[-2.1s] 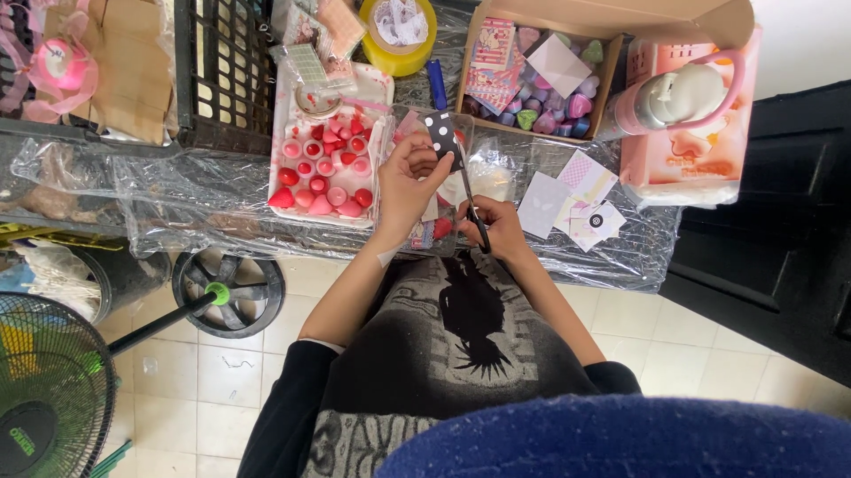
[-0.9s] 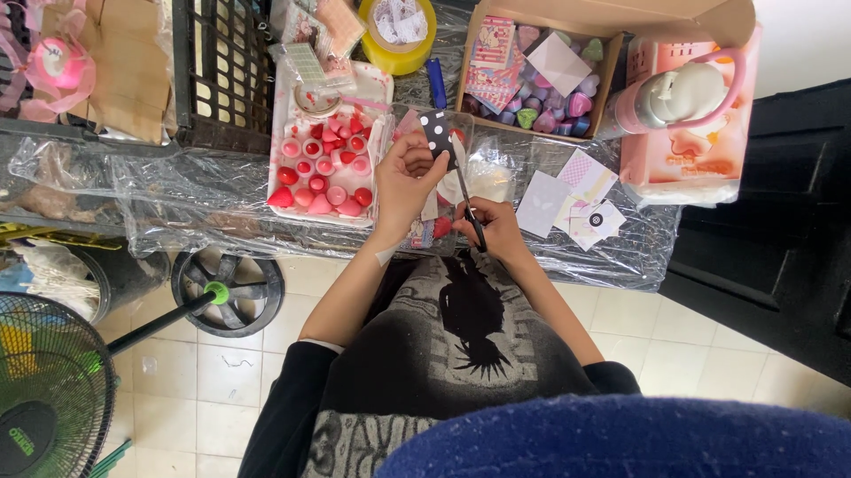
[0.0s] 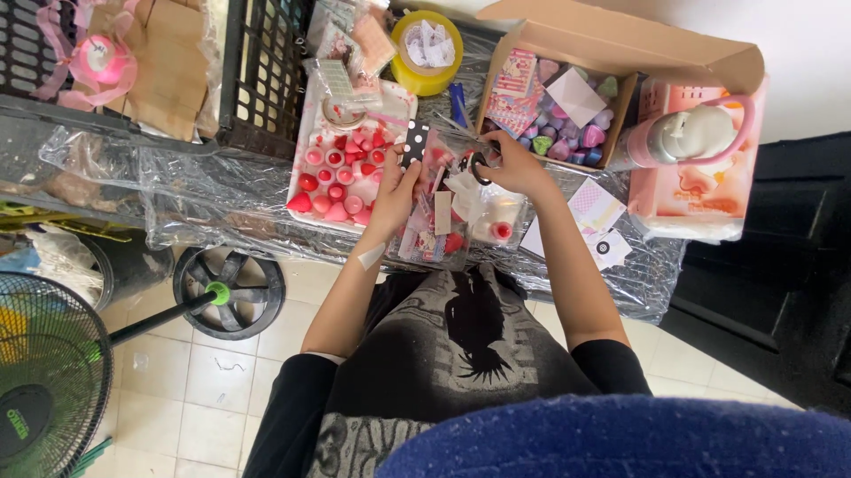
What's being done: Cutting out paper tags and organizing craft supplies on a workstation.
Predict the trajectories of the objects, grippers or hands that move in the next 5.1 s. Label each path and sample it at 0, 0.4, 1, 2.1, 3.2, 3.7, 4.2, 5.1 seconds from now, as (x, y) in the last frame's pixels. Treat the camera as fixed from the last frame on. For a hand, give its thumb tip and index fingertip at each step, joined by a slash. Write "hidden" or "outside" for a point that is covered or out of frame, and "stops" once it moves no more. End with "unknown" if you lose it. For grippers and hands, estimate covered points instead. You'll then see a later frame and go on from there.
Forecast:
black polka-dot paper tag: (415, 142) (366, 150) (354, 149) (483, 207) (576, 246) (576, 222) (565, 226) (544, 234)
black-handled scissors: (471, 158) (417, 139) (373, 136) (371, 150) stops
white paper card: (576, 97) (576, 97) (576, 97) (576, 97) (576, 97) (576, 97) (559, 99) (521, 179)
left hand: (417, 164)/(414, 153) (351, 153)/(374, 157) (361, 161)/(351, 145) (477, 219)/(490, 191) (506, 230)/(507, 223) (473, 191)/(473, 183) (466, 179)/(465, 170) (495, 187)/(496, 178)
right hand: (476, 170)/(486, 138) (427, 153)/(423, 115) (378, 163)/(370, 143) (506, 212)/(503, 197) (594, 245)/(597, 243) (597, 214)/(597, 209) (550, 137)/(552, 119) (543, 205)/(552, 195)

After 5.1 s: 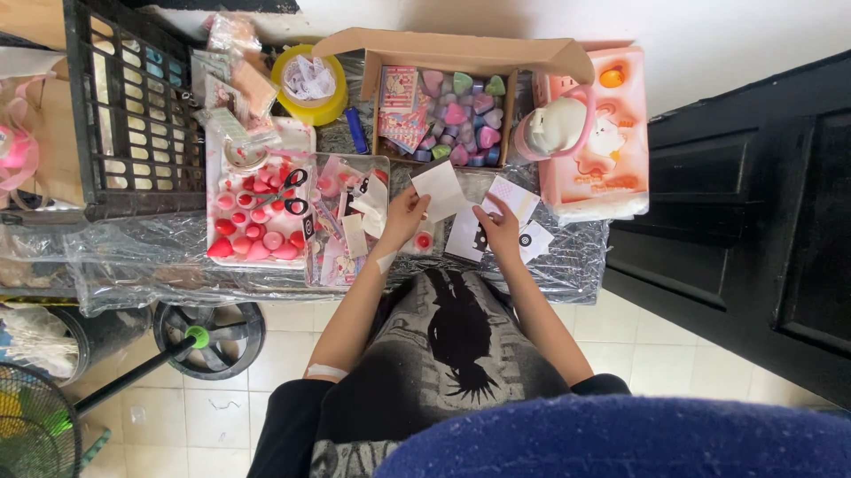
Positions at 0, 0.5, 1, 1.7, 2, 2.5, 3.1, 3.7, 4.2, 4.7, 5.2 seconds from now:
black polka-dot paper tag: (481, 238) (520, 234) (494, 233) (454, 201) (469, 193) (475, 188) stops
white paper card: (440, 191) (459, 211) (451, 197) (438, 193) stops
red strawberry-shaped lip balm: (423, 242) (423, 242) (423, 242) (423, 242) (423, 242) (423, 242) (423, 242) (420, 191) (354, 210) (343, 207) (337, 208)
small clear plastic bag: hidden hidden hidden (380, 221) (334, 205) (308, 237) (308, 229) (365, 230) (358, 220) (326, 216) hidden
left hand: (428, 198)/(430, 189) (458, 211)/(442, 182) (454, 202)/(463, 192) (370, 218)/(375, 215) (320, 215)/(324, 214) (305, 226)/(309, 224) (309, 217)/(312, 218) (357, 229)/(363, 223) (350, 220)/(358, 213) (331, 223)/(331, 210) (239, 207)/(213, 199)
right hand: (475, 209)/(482, 197) (516, 207)/(513, 213) (488, 207)/(481, 209) (462, 191)/(465, 181) (469, 193)/(471, 183) (406, 201)/(405, 195) (402, 198)/(401, 191) (415, 203)/(421, 178) (363, 222)/(356, 197) (360, 221)/(348, 187) (352, 223)/(342, 191)

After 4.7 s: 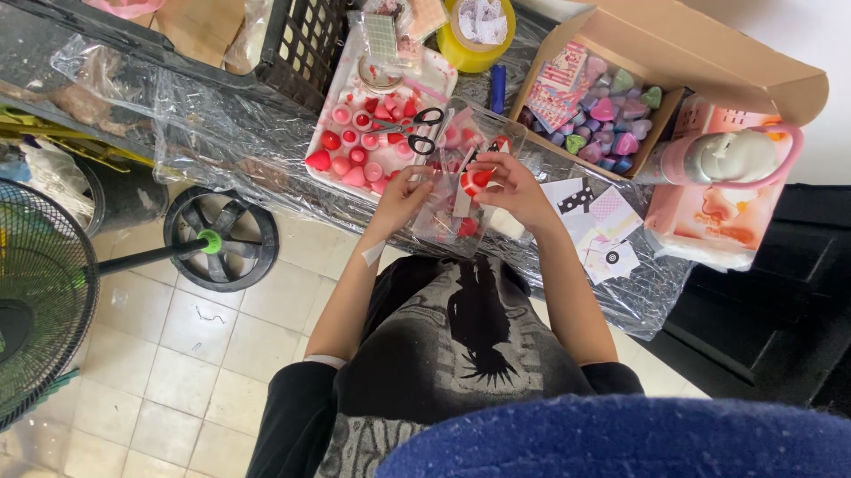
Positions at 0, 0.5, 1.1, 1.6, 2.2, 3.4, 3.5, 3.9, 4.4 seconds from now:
red strawberry-shaped lip balm: (476, 181) (458, 177) (476, 171) (475, 169) (404, 148) (465, 152) (465, 155) (468, 160) (452, 169)
left hand: (430, 186)/(432, 173) (352, 138)/(330, 119) (354, 122)/(346, 120) (338, 110)/(330, 108) (318, 116)/(323, 108) (369, 145)/(366, 142) (369, 140)/(365, 139) (356, 132)/(351, 130) (409, 144)/(404, 138)
right hand: (478, 199)/(478, 161) (458, 196)/(460, 160) (474, 184)/(479, 157) (472, 184)/(476, 159) (401, 156)/(404, 139) (459, 168)/(465, 144) (460, 171)/(467, 145) (463, 174)/(470, 151) (454, 182)/(455, 161)

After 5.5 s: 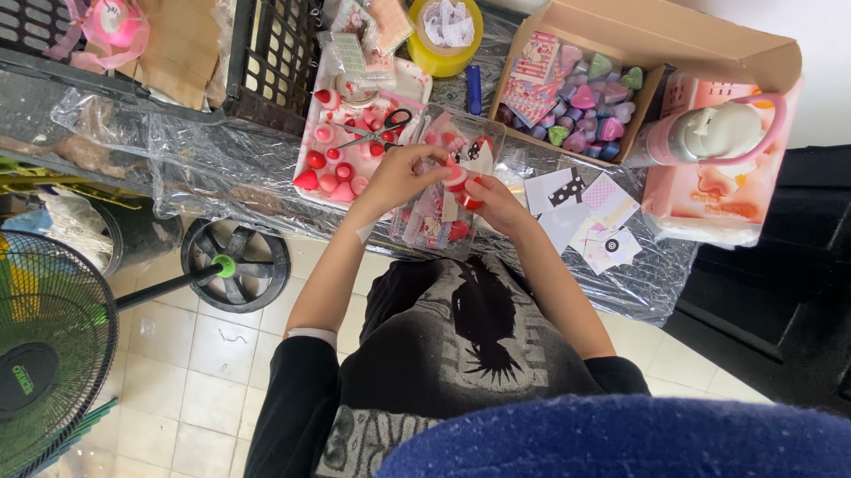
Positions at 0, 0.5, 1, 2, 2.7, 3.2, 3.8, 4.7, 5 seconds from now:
red strawberry-shaped lip balm: (472, 200) (488, 199) (502, 179) (619, 206) (604, 217) (596, 211) (581, 198) (521, 175) (516, 169)
pink strawberry-shaped lip balm: (455, 177) (476, 178) (477, 162) (605, 186) (590, 198) (578, 192) (566, 179) (493, 163) (399, 144)
small clear plastic bag: hidden hidden hidden (514, 151) (567, 169) (563, 185) (550, 185) (491, 175) (488, 168)
left hand: (449, 175)/(445, 160) (470, 201)/(473, 164) (479, 180)/(468, 146) (522, 162)/(526, 152) (559, 168)/(569, 157) (572, 183)/(572, 166) (555, 182)/(556, 158) (490, 180)/(491, 154) (408, 159)/(392, 142)
right hand: (468, 182)/(455, 174) (492, 183)/(471, 178) (486, 181)/(488, 156) (598, 192)/(607, 186) (590, 206)/(585, 203) (576, 202)/(577, 191) (561, 190)/(564, 179) (495, 177)/(500, 161) (492, 163)/(490, 156)

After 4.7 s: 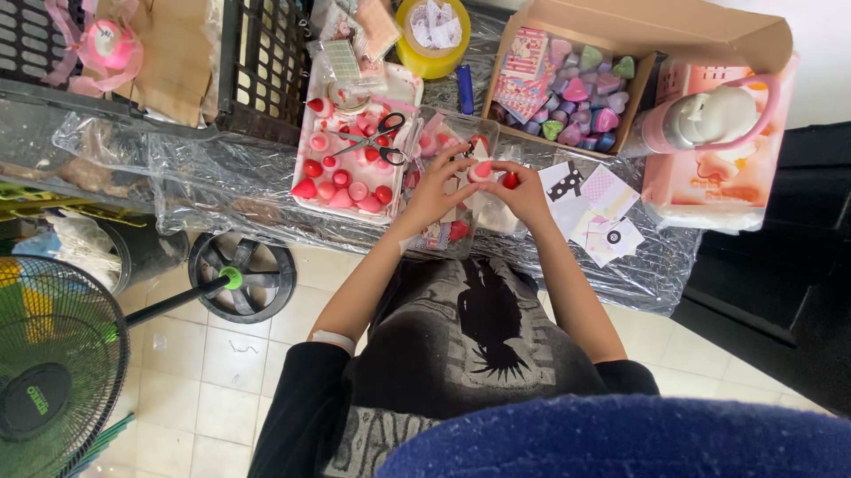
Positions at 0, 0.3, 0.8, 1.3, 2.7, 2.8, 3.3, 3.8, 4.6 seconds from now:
red strawberry-shaped lip balm: (509, 181) (504, 175) (513, 173) (510, 179) (535, 192) (530, 190) (537, 196) (560, 188) (535, 202)
pink strawberry-shaped lip balm: (480, 171) (386, 157) (360, 172) hidden hidden hidden hidden hidden hidden
small clear plastic bag: (479, 183) (476, 176) (483, 176) (483, 177) (510, 168) (507, 162) (514, 169) (515, 193) (513, 198)
left hand: (477, 188)/(476, 162) (396, 171)/(380, 155) (370, 178)/(353, 161) (344, 138)/(346, 128) (420, 84)/(420, 83) (443, 95)/(442, 75) (491, 170)/(497, 168) (501, 197)/(497, 193) (499, 213)/(496, 205)
right hand: (483, 184)/(488, 167) (480, 170)/(478, 163) (496, 162)/(489, 154) (499, 163)/(492, 156) (532, 172)/(524, 161) (528, 170)/(521, 157) (540, 177)/(537, 165) (547, 196)/(553, 177) (542, 206)/(533, 185)

